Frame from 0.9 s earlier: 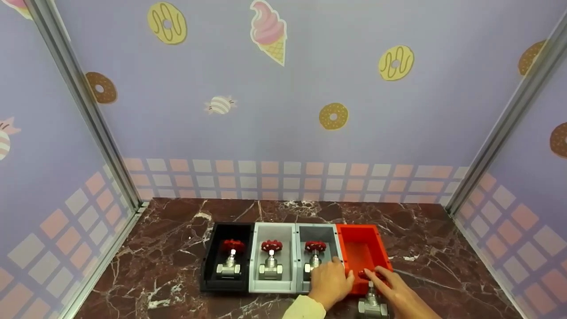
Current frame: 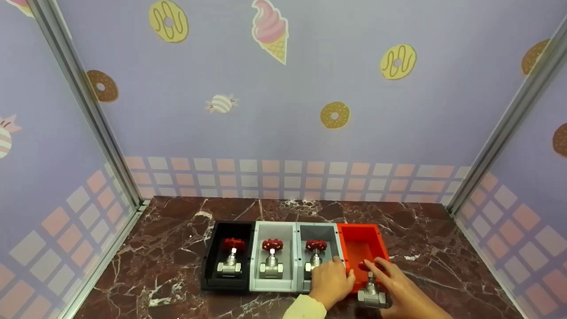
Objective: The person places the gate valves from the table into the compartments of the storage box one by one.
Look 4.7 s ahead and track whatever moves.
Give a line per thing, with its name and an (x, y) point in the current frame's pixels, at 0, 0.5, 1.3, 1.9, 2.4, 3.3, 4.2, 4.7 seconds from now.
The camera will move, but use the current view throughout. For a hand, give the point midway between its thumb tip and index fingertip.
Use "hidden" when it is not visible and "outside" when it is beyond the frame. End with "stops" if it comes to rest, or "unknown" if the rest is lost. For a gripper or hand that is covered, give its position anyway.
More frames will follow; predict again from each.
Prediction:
silver gate valve with red handwheel: (370, 286) (368, 279) (367, 270) (366, 265) (368, 263) (359, 259) stops
right hand: (367, 282) (366, 274) (366, 264) (359, 259) (361, 258) (356, 252) stops

